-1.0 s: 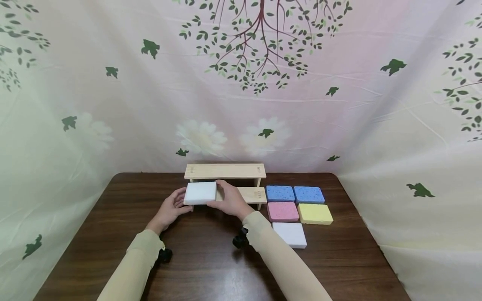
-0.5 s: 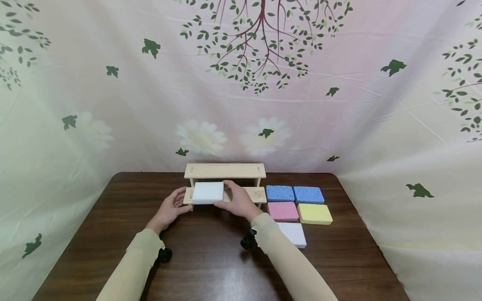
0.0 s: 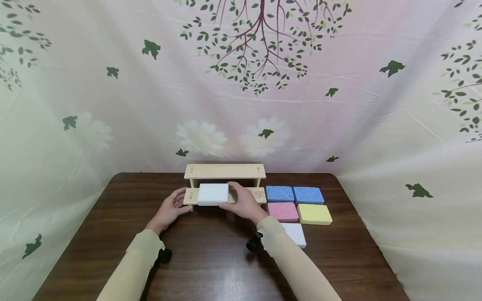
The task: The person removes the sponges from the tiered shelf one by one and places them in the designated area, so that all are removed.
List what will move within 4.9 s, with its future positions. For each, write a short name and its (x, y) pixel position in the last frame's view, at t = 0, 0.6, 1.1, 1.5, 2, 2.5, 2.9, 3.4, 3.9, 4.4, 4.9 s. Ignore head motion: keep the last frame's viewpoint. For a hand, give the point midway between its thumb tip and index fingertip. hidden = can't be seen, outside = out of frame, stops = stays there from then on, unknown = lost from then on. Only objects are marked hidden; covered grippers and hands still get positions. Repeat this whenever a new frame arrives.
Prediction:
white sponge: (213, 194) (220, 197) (226, 200) (232, 203) (239, 204) (245, 206) (253, 207) (265, 210) (277, 213) (289, 216) (302, 220)
right hand: (226, 195) (232, 198) (238, 202) (244, 202) (252, 204) (259, 207) (267, 209) (279, 211) (291, 215) (303, 218) (317, 221)

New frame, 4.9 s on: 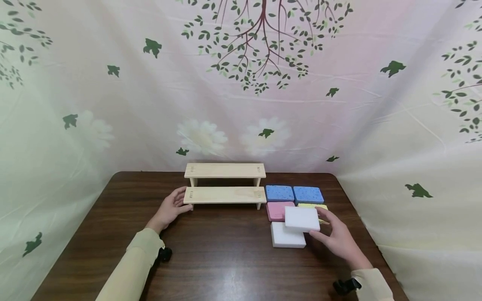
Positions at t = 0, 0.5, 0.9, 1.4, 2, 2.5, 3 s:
white sponge: (302, 219) (315, 223) (324, 227) (324, 232) stops
right hand: (317, 221) (330, 226) (338, 229) (339, 234) (339, 239) stops

